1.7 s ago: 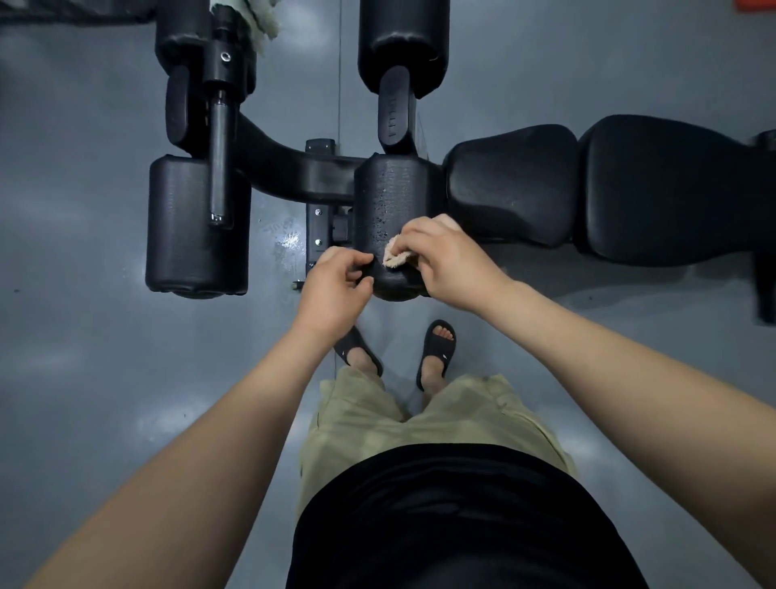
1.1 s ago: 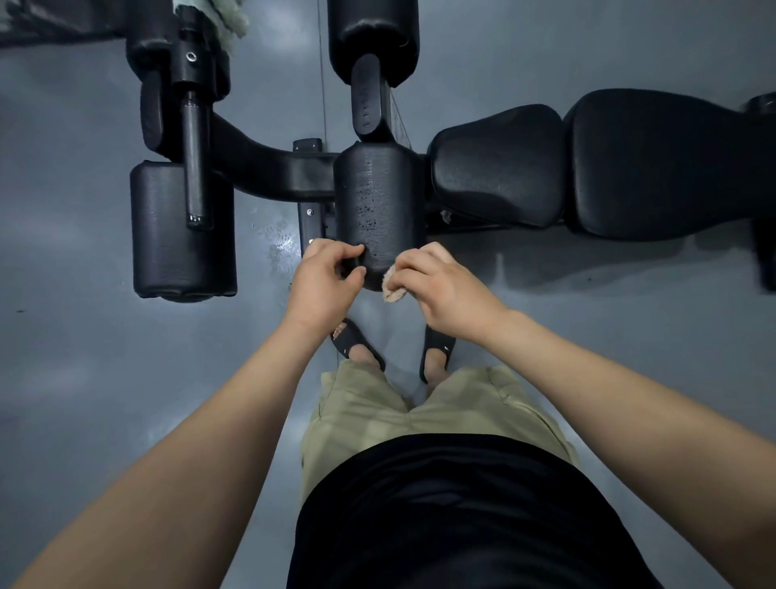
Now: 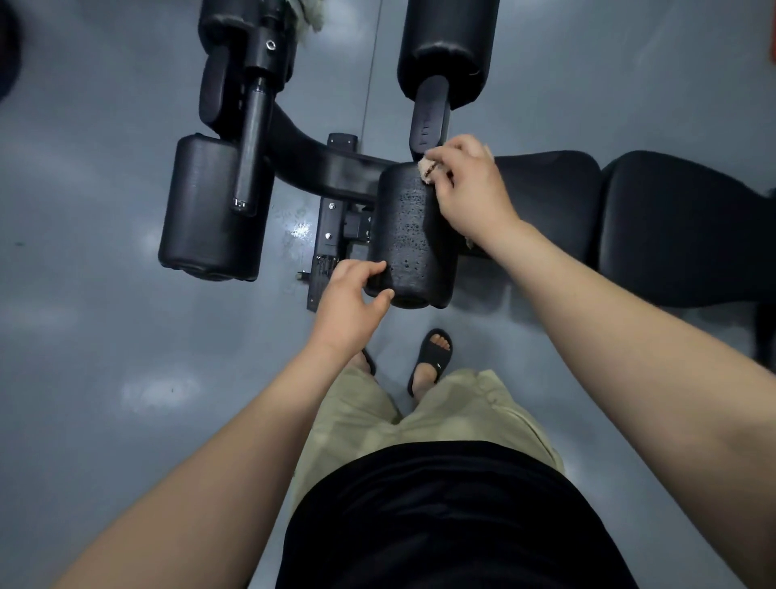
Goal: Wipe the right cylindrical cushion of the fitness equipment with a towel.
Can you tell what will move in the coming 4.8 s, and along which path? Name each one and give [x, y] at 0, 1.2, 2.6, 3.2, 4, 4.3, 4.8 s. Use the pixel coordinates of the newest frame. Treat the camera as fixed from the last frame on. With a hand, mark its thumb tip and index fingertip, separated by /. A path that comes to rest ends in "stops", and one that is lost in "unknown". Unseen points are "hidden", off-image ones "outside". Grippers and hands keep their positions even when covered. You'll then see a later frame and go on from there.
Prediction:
small beige towel: [428, 169] [423, 301] [422, 214] [417, 287] [447, 284] [435, 271] [443, 202]
left hand: [388, 293]/[382, 267] [392, 292]/[387, 270] [407, 297]/[389, 259] [403, 297]/[386, 258] [401, 296]/[386, 262] [401, 296]/[386, 260] [412, 300]/[392, 263]
right hand: [441, 173]/[430, 161] [435, 306]/[422, 293] [436, 217]/[425, 211] [431, 291]/[419, 285] [456, 268]/[452, 253] [445, 260]/[445, 253] [453, 205]/[448, 172]

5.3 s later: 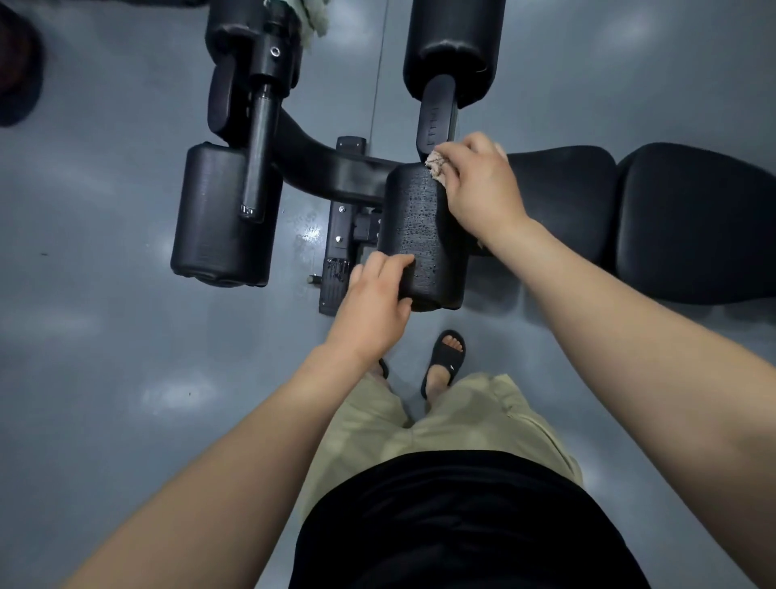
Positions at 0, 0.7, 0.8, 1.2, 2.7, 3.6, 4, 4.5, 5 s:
small beige towel: [435, 165] [425, 241] [422, 258] [423, 295] [451, 192] [433, 182] [428, 222] [417, 281] [438, 304]
left hand: [403, 302]/[406, 260] [403, 304]/[394, 261] [401, 304]/[394, 262] [403, 303]/[395, 262] [409, 299]/[403, 263] [406, 294]/[386, 256] [407, 295]/[386, 256] [400, 297]/[385, 257] [403, 297]/[393, 259]
right hand: [448, 165]/[439, 152] [442, 246]/[427, 232] [440, 263]/[423, 250] [441, 304]/[423, 291] [455, 189]/[461, 154] [444, 188]/[432, 172] [436, 224]/[422, 211] [430, 288]/[409, 275] [448, 314]/[442, 313]

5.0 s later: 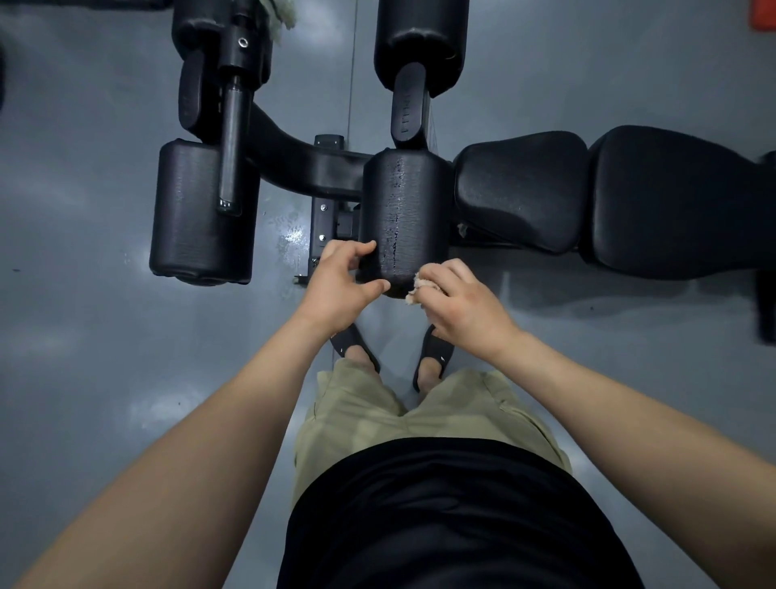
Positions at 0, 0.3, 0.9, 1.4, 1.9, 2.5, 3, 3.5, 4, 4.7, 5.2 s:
small beige towel: [420, 289] [424, 257] [420, 167] [404, 182] [402, 243] [406, 294] [448, 214] [433, 206] [424, 162] [396, 196] [399, 269]
right hand: [430, 298]/[424, 297] [438, 265]/[427, 254] [425, 179]/[426, 141] [421, 178]/[406, 165] [418, 239]/[399, 228] [421, 296]/[404, 291] [459, 219]/[454, 203] [436, 228]/[431, 212] [417, 166]/[421, 156] [404, 208]/[395, 193] [408, 282]/[396, 265]

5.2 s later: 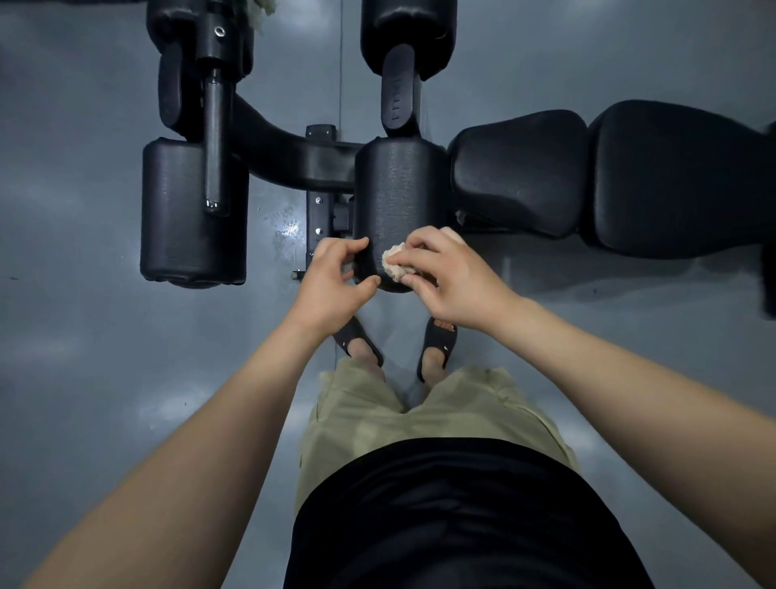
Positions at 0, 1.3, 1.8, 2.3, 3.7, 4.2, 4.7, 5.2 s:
small beige towel: [396, 262] [394, 199] [402, 262] [380, 227] [366, 254] [420, 277] [397, 235] [389, 235]
left hand: [377, 277]/[366, 242] [366, 246]/[370, 225] [382, 272]/[388, 259] [361, 236]/[363, 230] [349, 272]/[357, 262] [402, 289]/[406, 289] [371, 256]/[383, 248] [391, 252]/[386, 228]
right hand: [407, 276]/[393, 258] [414, 214]/[397, 196] [418, 276]/[409, 259] [402, 231]/[389, 219] [394, 263]/[373, 256] [445, 294]/[434, 285] [429, 245]/[413, 240] [420, 226]/[400, 216]

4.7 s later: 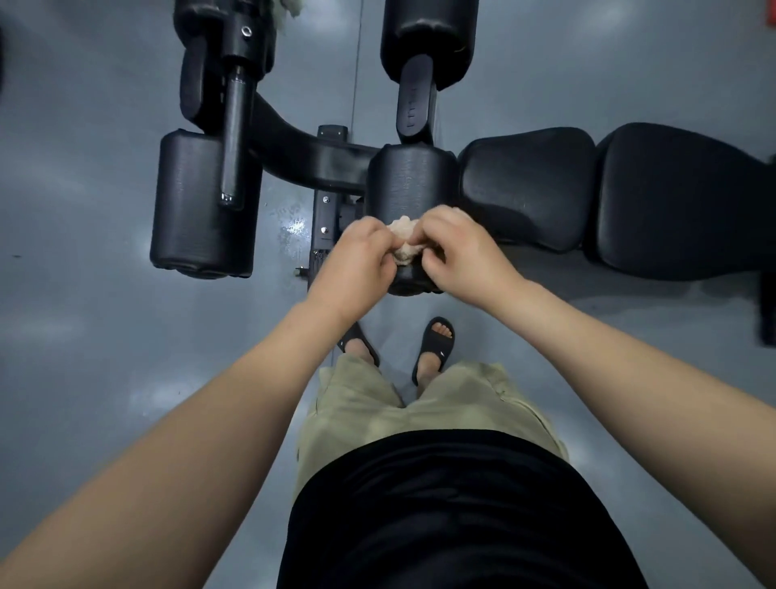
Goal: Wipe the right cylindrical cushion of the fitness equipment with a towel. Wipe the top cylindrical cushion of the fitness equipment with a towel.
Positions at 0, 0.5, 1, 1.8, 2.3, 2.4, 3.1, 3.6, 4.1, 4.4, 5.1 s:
small beige towel: [405, 239] [399, 239] [298, 166] [107, 57] outside outside outside outside outside outside outside
left hand: [378, 258]/[390, 251] [399, 255]/[396, 232] [264, 126]/[276, 167] [79, 57]/[94, 40] [148, 25]/[137, 30] [171, 9]/[148, 17] [222, 8]/[161, 14] [222, 8]/[162, 12] [220, 10]/[163, 16] [225, 26]/[167, 19] [212, 36]/[164, 20]
right hand: [436, 252]/[421, 245] [429, 233]/[410, 221] [319, 108]/[335, 142] [100, 45]/[97, 31] outside outside outside outside outside outside outside

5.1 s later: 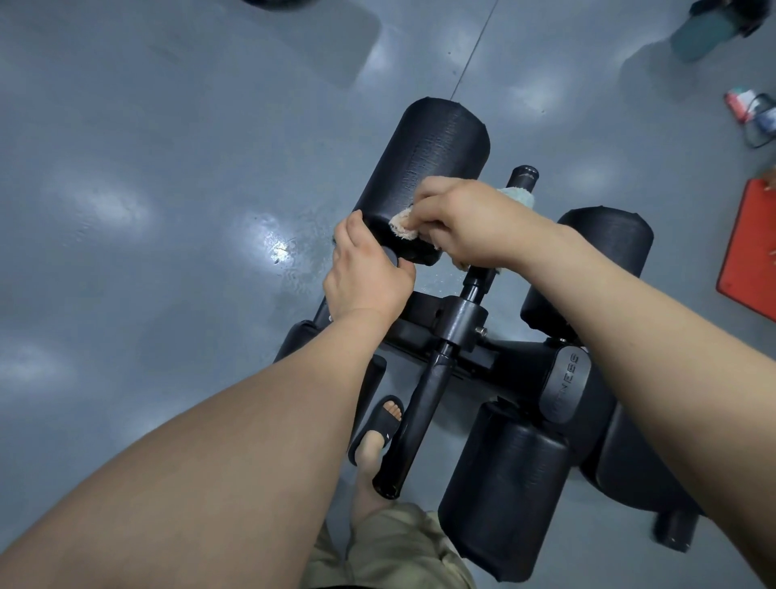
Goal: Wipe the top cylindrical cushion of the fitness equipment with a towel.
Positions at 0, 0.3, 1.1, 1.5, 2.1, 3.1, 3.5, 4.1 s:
small beige towel: [405, 225] [411, 200] [434, 136] [418, 177] [424, 131] [441, 137] [436, 108] [451, 93]
left hand: [404, 256]/[356, 213] [404, 255]/[359, 215] [402, 254]/[373, 216] [404, 255]/[376, 218] [404, 254]/[377, 219] [404, 254]/[370, 216] [403, 250]/[368, 209] [404, 251]/[371, 210]
right hand: [429, 226]/[414, 229] [438, 193]/[417, 195] [444, 129]/[441, 127] [439, 166]/[421, 167] [444, 125]/[427, 126] [447, 132]/[439, 119] [462, 118]/[435, 106] [468, 100]/[458, 89]

